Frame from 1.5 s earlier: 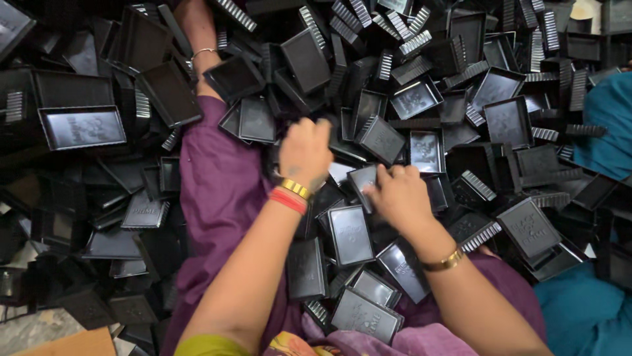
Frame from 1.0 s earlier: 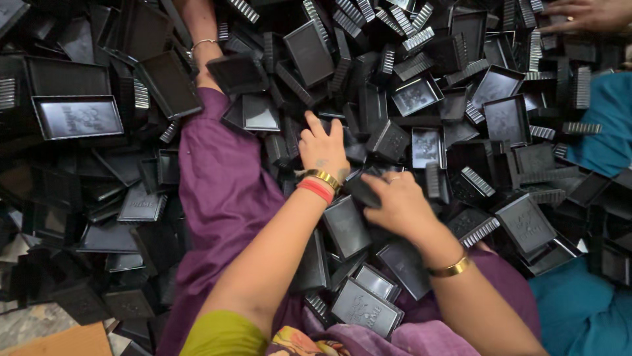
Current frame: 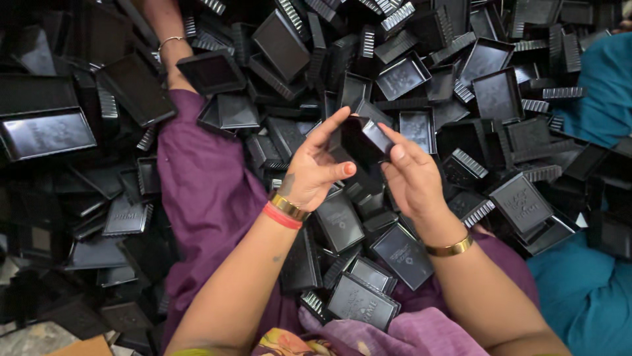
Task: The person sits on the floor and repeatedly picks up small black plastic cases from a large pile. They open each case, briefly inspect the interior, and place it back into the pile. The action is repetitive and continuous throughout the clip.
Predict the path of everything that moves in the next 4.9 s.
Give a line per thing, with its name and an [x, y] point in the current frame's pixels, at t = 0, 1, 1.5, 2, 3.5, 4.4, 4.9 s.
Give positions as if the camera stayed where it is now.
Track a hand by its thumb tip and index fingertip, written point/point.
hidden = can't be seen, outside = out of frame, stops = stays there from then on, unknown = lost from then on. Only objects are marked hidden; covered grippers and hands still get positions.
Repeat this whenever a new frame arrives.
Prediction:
black plastic case: [365, 141] [351, 254] stops
black plastic case: [339, 221] [339, 221] [361, 143] [357, 159] [331, 215] stops
black plastic case half: [237, 111] [262, 112] [234, 116] [330, 150] hidden hidden hidden
black ribbed plastic case: hidden hidden [289, 140] hidden [295, 131] [310, 291] [310, 291]
black plastic case half: [211, 72] [211, 72] [211, 72] [211, 72] [211, 72] [218, 79] [311, 120]
left hand: [355, 174]/[347, 113] [281, 134]/[249, 117] [247, 133]/[216, 116] [338, 174]/[328, 117] [293, 138]/[286, 126] [250, 111]/[250, 94] [294, 106]/[276, 102]
right hand: [386, 153]/[372, 130] [345, 212]/[337, 165] [379, 151]/[368, 135] [369, 180]/[361, 153] [336, 193]/[334, 167] [343, 208]/[328, 179] [378, 143]/[376, 124]

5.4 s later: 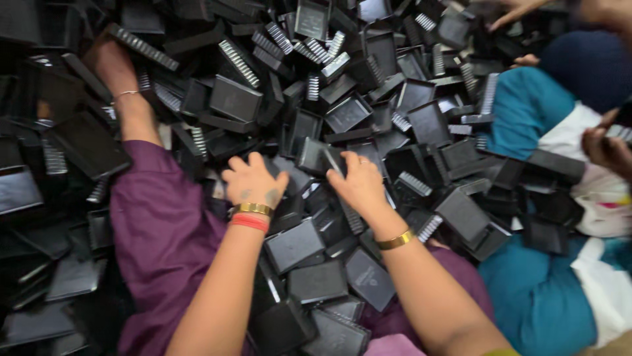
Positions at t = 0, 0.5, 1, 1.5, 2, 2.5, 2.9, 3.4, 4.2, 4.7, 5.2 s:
black plastic case: [338, 166] [307, 177] [316, 172] [392, 206] [336, 272] hidden hidden hidden hidden hidden hidden
black ribbed plastic case: [316, 156] [316, 156] [316, 156] [316, 156] [316, 156] [309, 171] [315, 322] stops
black plastic case half: hidden hidden hidden hidden [247, 163] [277, 171] [217, 163] [335, 171] [291, 195] hidden hidden
black ribbed plastic case: hidden hidden hidden hidden hidden hidden hidden hidden hidden [275, 188] [319, 260]
left hand: [286, 178]/[254, 162] [315, 201]/[295, 141] [325, 203]/[305, 145] [274, 181]/[278, 172] [255, 179]/[216, 166] [283, 192]/[289, 181] [230, 179]/[236, 167] [212, 158]/[182, 146] [283, 201]/[275, 169] [267, 192]/[267, 177] [233, 129]/[243, 86]
right hand: [329, 170]/[344, 153] [323, 187]/[313, 167] [335, 181]/[325, 162] [381, 159]/[376, 186] [320, 179]/[324, 150] [323, 169]/[310, 154] [323, 231]/[306, 228] [367, 158]/[332, 138] [299, 217]/[289, 181] [300, 208]/[296, 182] [311, 239]/[290, 226]

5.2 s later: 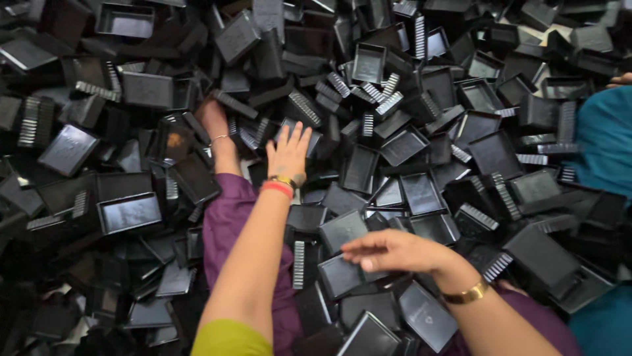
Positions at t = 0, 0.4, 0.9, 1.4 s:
black ribbed plastic case: [373, 290] outside hidden hidden
black ribbed plastic case: [299, 138] [308, 178] [372, 233] [373, 238]
left hand: [299, 162]/[309, 126] [318, 187]/[303, 177] [368, 241]/[361, 195] [371, 236]/[370, 208]
right hand: [366, 268]/[347, 254] [356, 239]/[368, 181] [376, 221]/[371, 189] [383, 224]/[378, 190]

